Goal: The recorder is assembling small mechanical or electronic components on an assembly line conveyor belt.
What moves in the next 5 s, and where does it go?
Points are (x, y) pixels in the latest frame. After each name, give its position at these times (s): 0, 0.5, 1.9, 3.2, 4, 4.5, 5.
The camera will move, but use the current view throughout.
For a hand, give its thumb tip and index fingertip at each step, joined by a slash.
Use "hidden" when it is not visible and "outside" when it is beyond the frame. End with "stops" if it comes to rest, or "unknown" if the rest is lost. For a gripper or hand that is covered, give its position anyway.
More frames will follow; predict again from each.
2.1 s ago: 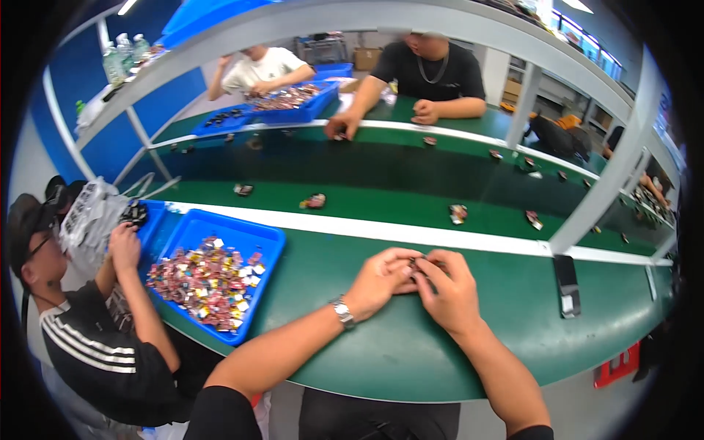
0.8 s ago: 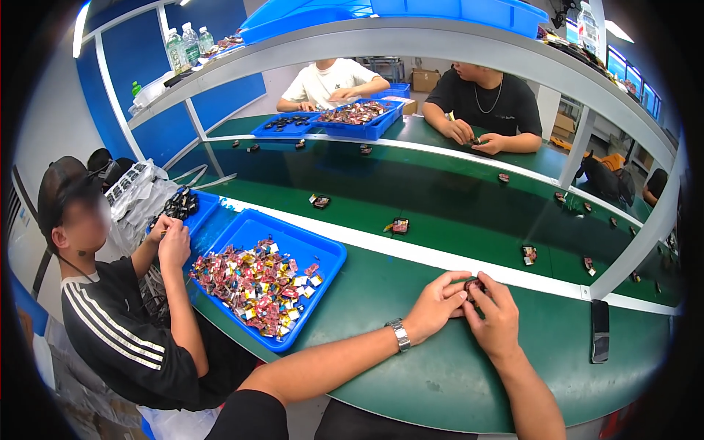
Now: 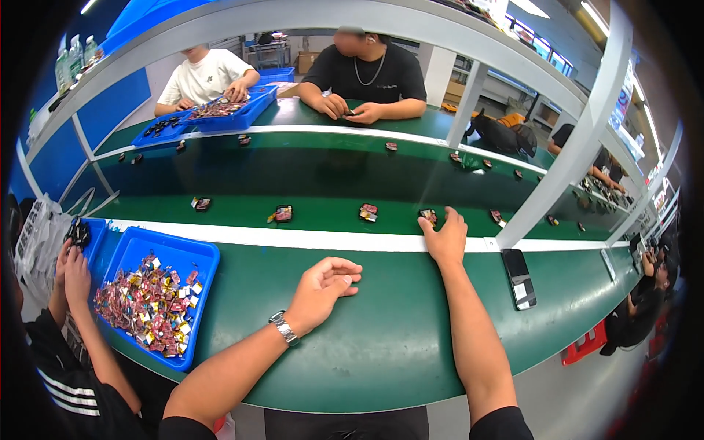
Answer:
small black and red electronic module: (427, 218) (371, 264) (360, 288) (387, 285) (397, 286) (384, 287) (375, 285)
left hand: (349, 278)/(355, 269) (341, 258)/(351, 259) (350, 290)/(358, 267) (341, 278)/(347, 266) (338, 280)/(341, 268) (341, 277)/(344, 264) (345, 278)/(346, 266)
right hand: (422, 222)/(444, 207) (393, 262)/(407, 229) (360, 289)/(359, 282) (352, 289)/(350, 280) (352, 291)/(348, 279) (358, 284)/(356, 277) (356, 284)/(354, 276)

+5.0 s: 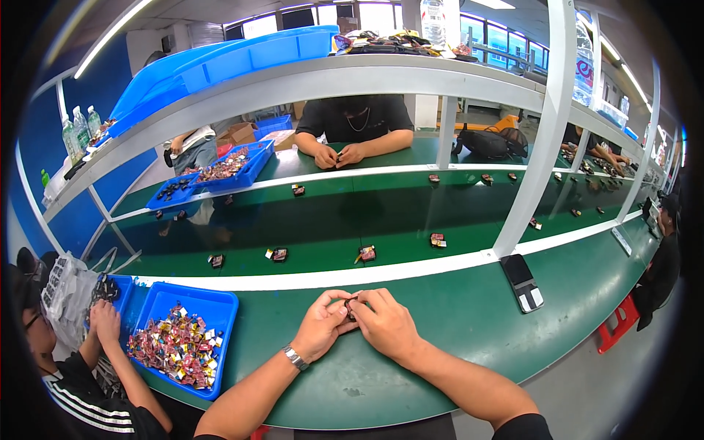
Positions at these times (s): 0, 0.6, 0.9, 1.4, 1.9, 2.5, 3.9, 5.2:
small black and red electronic module: (351, 308) (351, 313) (350, 311) (417, 241) hidden hidden (476, 236) (476, 236)
small black and red electronic module: (366, 254) (366, 254) (366, 254) (366, 254) (364, 255) (370, 254) (323, 317) (343, 314)
left hand: (347, 308)/(348, 297) (344, 307)/(345, 299) (341, 305)/(342, 297) (351, 305)/(354, 292) (358, 307)/(363, 297) (359, 308)/(365, 299) (345, 308)/(353, 291) (350, 314)/(356, 299)
right hand: (357, 312)/(354, 305) (353, 316)/(352, 305) (351, 322)/(349, 306) (412, 247)/(419, 229) (398, 255)/(411, 237) (407, 251)/(415, 239) (365, 321)/(356, 313) (361, 318)/(358, 312)

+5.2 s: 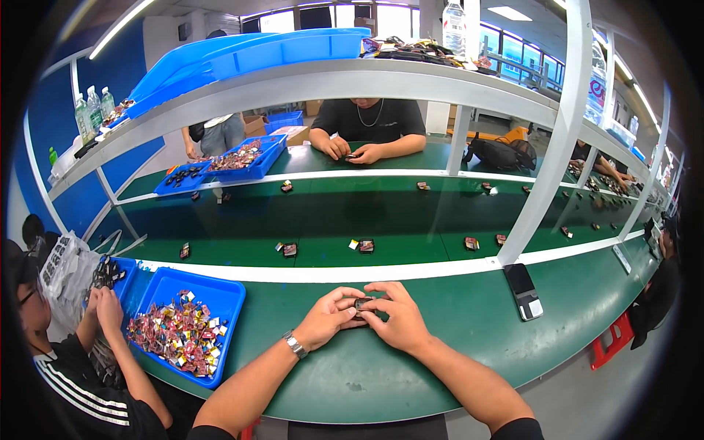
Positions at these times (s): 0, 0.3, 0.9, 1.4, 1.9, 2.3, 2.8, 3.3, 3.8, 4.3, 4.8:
small black and red electronic module: (364, 305) (363, 305) (359, 303) (362, 302) (362, 301) (359, 302) (359, 302) (358, 296) (421, 265) (469, 238) (469, 238)
small black and red electronic module: (365, 246) (365, 246) (365, 246) (365, 246) (365, 246) (365, 246) (365, 246) (365, 246) (365, 246) (363, 273) (301, 318)
left hand: (356, 310)/(363, 296) (353, 306)/(359, 295) (351, 304)/(357, 294) (353, 303)/(357, 292) (354, 301)/(357, 290) (353, 302)/(357, 291) (354, 304)/(359, 293) (352, 299)/(355, 285) (354, 301)/(358, 284) (347, 287)/(356, 284) (348, 300)/(361, 292)
right hand: (366, 315)/(364, 309) (363, 314)/(361, 306) (363, 314)/(359, 303) (363, 313)/(357, 303) (369, 308)/(364, 299) (365, 305)/(364, 298) (365, 304)/(367, 298) (360, 306)/(360, 291) (433, 234)/(447, 224) (396, 273)/(406, 257) (368, 312)/(355, 296)

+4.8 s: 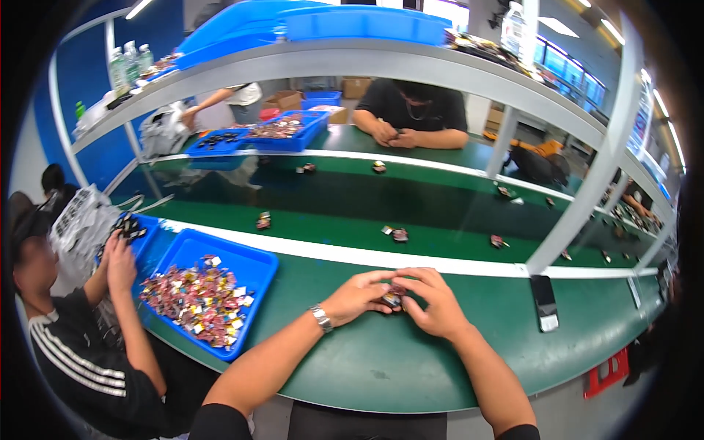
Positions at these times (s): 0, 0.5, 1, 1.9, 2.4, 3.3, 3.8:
small black and red electronic module: (394, 297) (412, 288) (417, 289) (455, 287) (453, 277) (451, 283) (470, 278)
left hand: (387, 285)/(399, 279) (391, 293)/(400, 280) (391, 296)/(401, 284) (387, 288)/(392, 279) (392, 288)/(400, 278) (378, 286)/(380, 275) (397, 292)/(401, 280)
right hand: (407, 301)/(397, 282) (403, 302)/(402, 295) (403, 303)/(402, 298) (393, 296)/(393, 289) (405, 298)/(404, 289) (390, 299)/(386, 288) (409, 300)/(407, 291)

